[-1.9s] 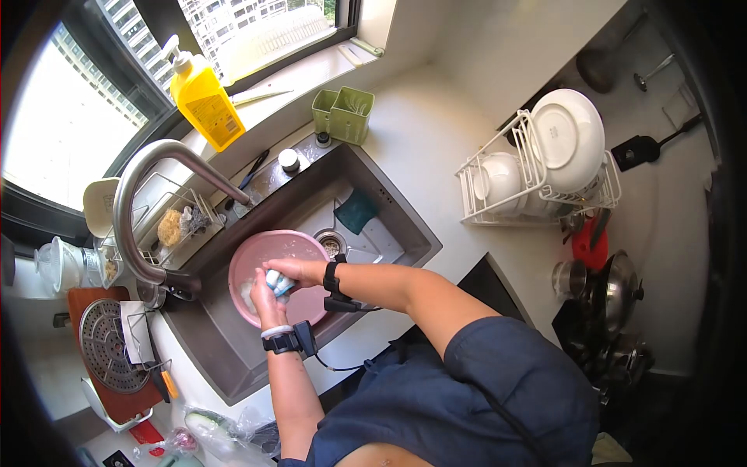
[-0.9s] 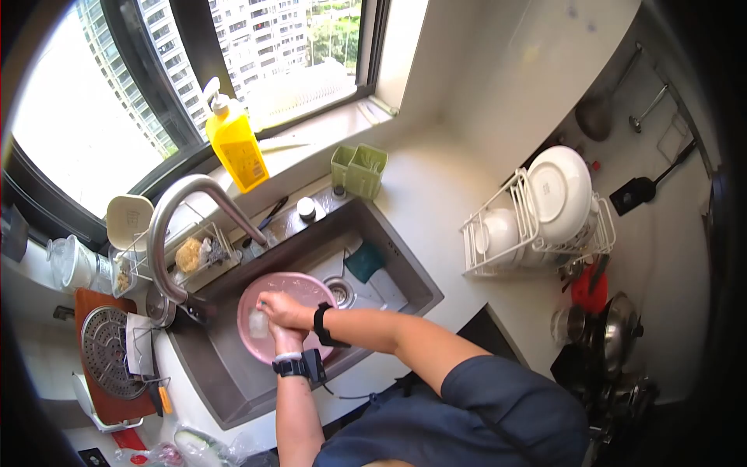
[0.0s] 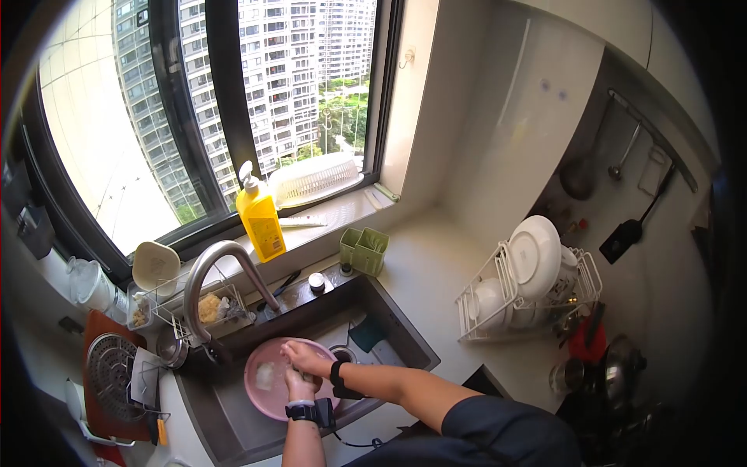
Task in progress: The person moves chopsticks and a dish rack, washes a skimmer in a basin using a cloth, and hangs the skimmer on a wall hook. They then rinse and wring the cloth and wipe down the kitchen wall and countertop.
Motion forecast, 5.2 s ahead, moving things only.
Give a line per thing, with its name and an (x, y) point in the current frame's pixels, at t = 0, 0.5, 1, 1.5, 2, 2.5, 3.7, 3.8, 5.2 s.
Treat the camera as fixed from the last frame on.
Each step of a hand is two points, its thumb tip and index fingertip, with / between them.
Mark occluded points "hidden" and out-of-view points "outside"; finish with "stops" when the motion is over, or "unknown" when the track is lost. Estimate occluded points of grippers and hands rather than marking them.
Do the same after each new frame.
white cloth with blue trim: (296, 367) (347, 332) (378, 322) (403, 294) (522, 109) (490, 54) (476, 40) (474, 61) (438, 166)
left hand: (288, 358)/(297, 355) (335, 345)/(336, 346) (339, 310)/(336, 312) (400, 293)/(402, 287) (518, 168)/(500, 126) (484, 62)/(467, 57) (416, 109)/(422, 109) (417, 111)/(423, 111) (418, 142)/(419, 144)
right hand: (282, 347)/(283, 354) (365, 279)/(355, 286) (405, 288)/(396, 295) (423, 275)/(432, 271) (535, 98)/(522, 85) (486, 39)/(495, 38) (467, 29)/(480, 27) (465, 48)/(478, 48) (430, 152)/(435, 153)

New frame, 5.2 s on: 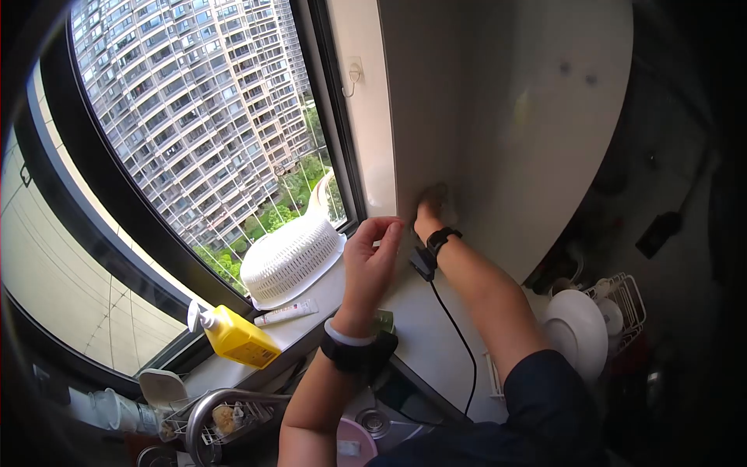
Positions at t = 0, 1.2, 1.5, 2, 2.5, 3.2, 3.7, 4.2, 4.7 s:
white cloth with blue trim: (437, 196) (425, 158) (440, 127) (438, 143) (440, 148) (425, 24) (416, 173) (423, 136) (441, 134)
left hand: (397, 226)/(400, 225) (396, 240)/(398, 237) (391, 247)/(393, 245) (384, 258)/(387, 255) (402, 244)/(403, 244) (397, 244)/(398, 242) (417, 255)/(420, 252) (385, 276)/(387, 274) (384, 279)/(386, 277)
right hand: (422, 182)/(430, 178) (419, 158)/(423, 147) (422, 129)/(426, 112) (434, 134)/(445, 129) (431, 131)/(437, 128) (395, 42)/(408, 20) (397, 182)/(408, 164) (419, 129)/(432, 113) (425, 124)/(434, 115)

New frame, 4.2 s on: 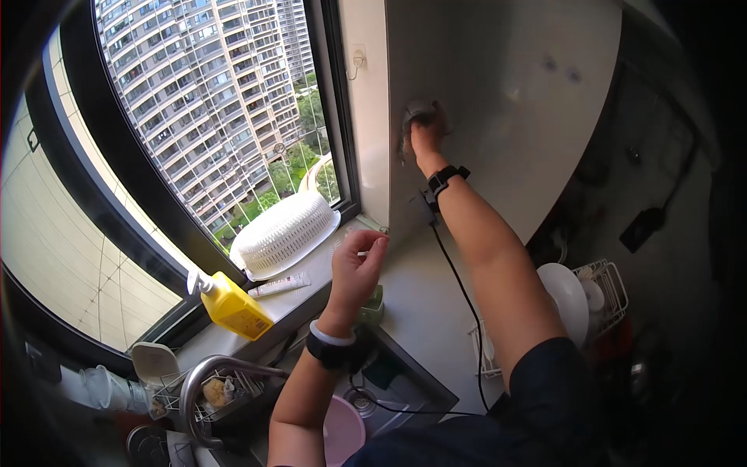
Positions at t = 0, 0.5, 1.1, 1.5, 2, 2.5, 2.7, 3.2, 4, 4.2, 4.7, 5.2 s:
white cloth with blue trim: (418, 120) (434, 120) outside (402, 29) (409, 143) (412, 193) (410, 203) (446, 117) (443, 186) (442, 197) (426, 212) (392, 220)
left hand: (380, 238)/(382, 238) (379, 243)/(380, 241) (383, 201)/(384, 200) (388, 166)/(391, 165) (385, 174)/(388, 173) (384, 188)/(387, 186) (379, 195)/(382, 193) (379, 208)/(383, 206) (384, 224)/(388, 223) (383, 228)/(386, 227) (374, 237)/(378, 235) (365, 253)/(370, 250)
right hand: (414, 113)/(427, 100) (420, 109)/(429, 102) outside (393, 24)/(420, 5) (383, 151)/(413, 133) (384, 201)/(413, 186) (388, 207)/(412, 193) (418, 110)/(441, 99) (433, 184)/(436, 179) (432, 192)/(433, 188) (425, 207)/(422, 211) (391, 210)/(386, 217)

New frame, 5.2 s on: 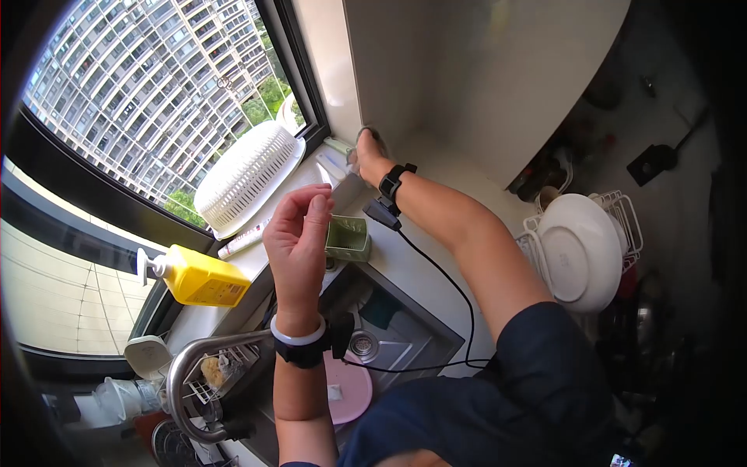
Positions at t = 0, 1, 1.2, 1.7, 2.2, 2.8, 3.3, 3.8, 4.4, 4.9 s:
white cloth with blue trim: (366, 142) (437, 139) (473, 187) (490, 190) (496, 185) (471, 174) (435, 149) (482, 185) (491, 188) (490, 184)
left hand: (320, 197)/(328, 191) (309, 235)/(314, 226) (313, 233)/(319, 227) (405, 187)/(408, 188) (407, 173)/(410, 175) (411, 200)/(414, 203) (408, 226)/(408, 224) stops
right hand: (364, 131)/(359, 140) (436, 135)/(455, 138) (467, 177)/(497, 187) (506, 186)/(521, 198) (507, 188)/(516, 200) (458, 166)/(479, 166) (423, 159)/(428, 142) (475, 182)/(491, 179) (492, 186)/(505, 184) (461, 173)/(474, 168)

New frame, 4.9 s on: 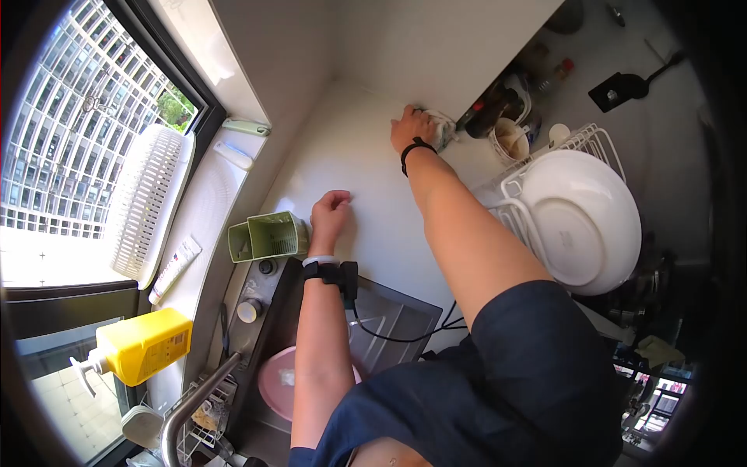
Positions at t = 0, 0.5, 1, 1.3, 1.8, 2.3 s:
white cloth with blue trim: (435, 126) (459, 146) (436, 127) (453, 146) (438, 130) (458, 145)
right hand: (397, 119)/(411, 110) (428, 143)/(442, 128) (403, 120)/(410, 108) (419, 127)/(438, 120) (399, 123)/(410, 113) (416, 124)/(434, 122)

